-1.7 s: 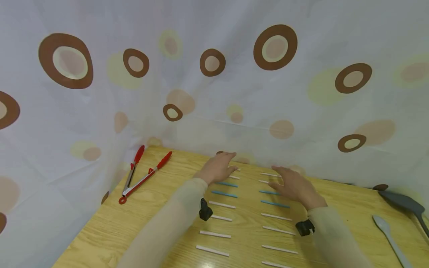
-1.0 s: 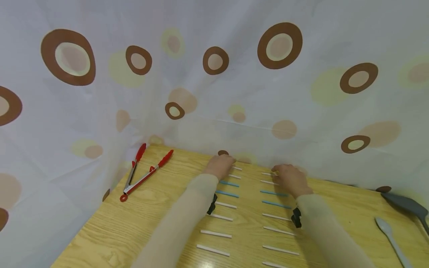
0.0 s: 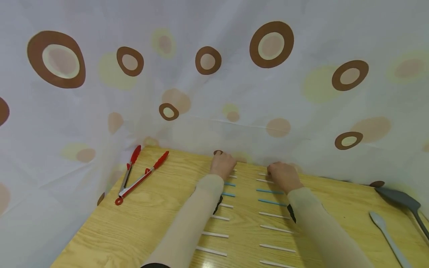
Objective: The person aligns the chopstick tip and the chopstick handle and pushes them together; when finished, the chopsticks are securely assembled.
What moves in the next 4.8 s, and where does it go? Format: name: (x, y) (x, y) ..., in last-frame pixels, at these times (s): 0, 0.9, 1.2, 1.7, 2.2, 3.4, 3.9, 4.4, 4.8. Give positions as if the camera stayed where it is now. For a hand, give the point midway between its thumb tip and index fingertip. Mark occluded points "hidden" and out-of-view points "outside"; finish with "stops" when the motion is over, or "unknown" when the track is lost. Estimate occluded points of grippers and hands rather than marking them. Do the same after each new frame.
white chopstick handle: (233, 169) (237, 160) (237, 169) (241, 177) (242, 177) (243, 178) (241, 177) (242, 177) (240, 180)
white chopstick tip: (267, 175) (269, 167) (267, 175) (261, 180) (259, 180) (259, 181) (256, 179) (251, 177) (248, 178)
left hand: (233, 167) (239, 160) (240, 169) (243, 176) (245, 177) stops
right hand: (272, 174) (273, 169) (271, 175) (267, 180) (266, 180) (264, 182) (262, 180) (258, 177) (253, 177)

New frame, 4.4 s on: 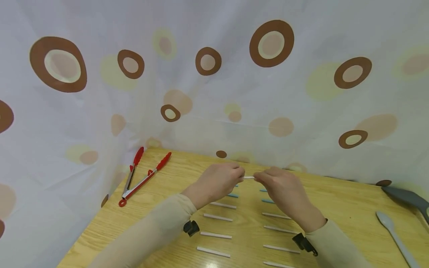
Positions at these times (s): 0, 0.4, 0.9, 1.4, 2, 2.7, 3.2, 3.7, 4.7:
white chopstick handle: (244, 177) (241, 181) (224, 172) (194, 186) (165, 198) (164, 196) (162, 195) (160, 194) (163, 190)
white chopstick tip: (253, 177) (250, 178) (236, 163) (200, 163) (179, 172) (176, 171) stops
white chopstick tip: (269, 181) (269, 181) (269, 181) (269, 181) (269, 181) (269, 181) (270, 182) (272, 181) (261, 174)
left hand: (246, 178) (244, 180) (229, 175) (199, 175) (181, 179) (179, 177) (176, 176) (177, 176) (220, 173)
right hand: (260, 178) (255, 177) (262, 169) (270, 175) (274, 179) (274, 182) (276, 182) (278, 181) (264, 173)

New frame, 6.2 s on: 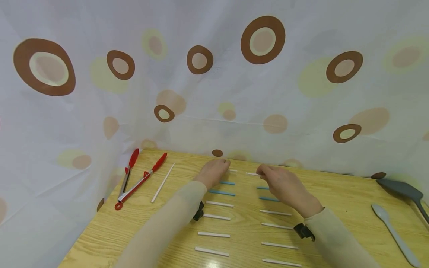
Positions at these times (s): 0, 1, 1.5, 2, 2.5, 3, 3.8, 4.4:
white chopstick tip: (257, 174) (259, 173) (257, 174) (255, 175) (254, 176) (253, 173) (250, 173) (248, 173)
left hand: (229, 170) (236, 170) (238, 171) (238, 172) (239, 172) (239, 171) (238, 171) (235, 170)

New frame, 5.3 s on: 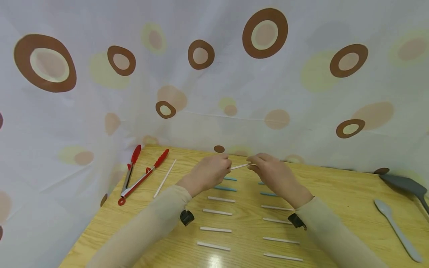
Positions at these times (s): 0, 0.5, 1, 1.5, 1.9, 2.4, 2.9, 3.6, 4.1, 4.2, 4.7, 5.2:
white chopstick handle: (231, 168) (200, 161) (170, 189) stops
white chopstick tip: (245, 165) (209, 152) (191, 158) (182, 165) (180, 169) stops
blue chopstick handle: (228, 179) (228, 179) (228, 179) (228, 179) (228, 179) (228, 179) (228, 179) (228, 179) (229, 177) (230, 174) (230, 175) (232, 171)
blue chopstick tip: (262, 184) (262, 184) (262, 184) (262, 184) (262, 184) (269, 185) (268, 179) (262, 182) (264, 183) (264, 181) (258, 176) (256, 172)
left hand: (233, 170) (205, 164) (189, 168) (182, 173) (182, 173) (182, 172) (199, 169) (231, 176) (231, 174) (231, 171) (237, 172) (239, 168)
right hand: (252, 165) (261, 171) (268, 179) (271, 184) (271, 185) (272, 184) (270, 177) (264, 179) (266, 180) (265, 179) (261, 174) (260, 170)

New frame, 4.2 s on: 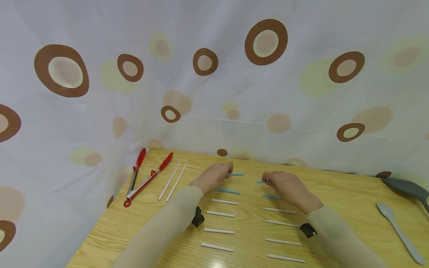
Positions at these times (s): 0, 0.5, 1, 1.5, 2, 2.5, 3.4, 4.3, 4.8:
blue chopstick handle: (233, 174) (234, 174) (236, 170) (239, 172) (241, 173) (242, 174) (242, 172) (242, 173) (224, 171)
blue chopstick tip: (265, 182) (261, 176) (259, 172) (257, 175) (258, 175) (257, 176) (256, 174) (249, 174) (235, 167)
left hand: (234, 174) (239, 174) (241, 170) (244, 172) (245, 173) (246, 174) (246, 172) (246, 176) (226, 176)
right hand: (267, 181) (263, 177) (262, 172) (261, 175) (262, 176) (260, 176) (263, 174) (255, 175) (260, 174)

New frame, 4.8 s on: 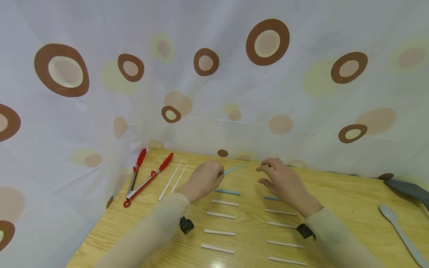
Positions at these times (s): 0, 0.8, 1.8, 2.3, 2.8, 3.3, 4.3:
blue chopstick handle: (225, 173) (179, 191) (179, 197) stops
blue chopstick tip: (236, 168) (192, 170) (190, 175) stops
blue chopstick handle: (227, 192) (227, 192) (227, 192) (227, 192) (227, 192) (229, 188) (235, 182)
blue chopstick tip: (273, 199) (273, 199) (274, 199) (274, 194) (268, 194) (264, 186) (257, 183)
left hand: (227, 176) (190, 175) (192, 179) (199, 178) (230, 183) (230, 184) (240, 180)
right hand: (261, 175) (275, 198) (279, 197) (278, 192) (271, 192) (271, 185) (263, 182)

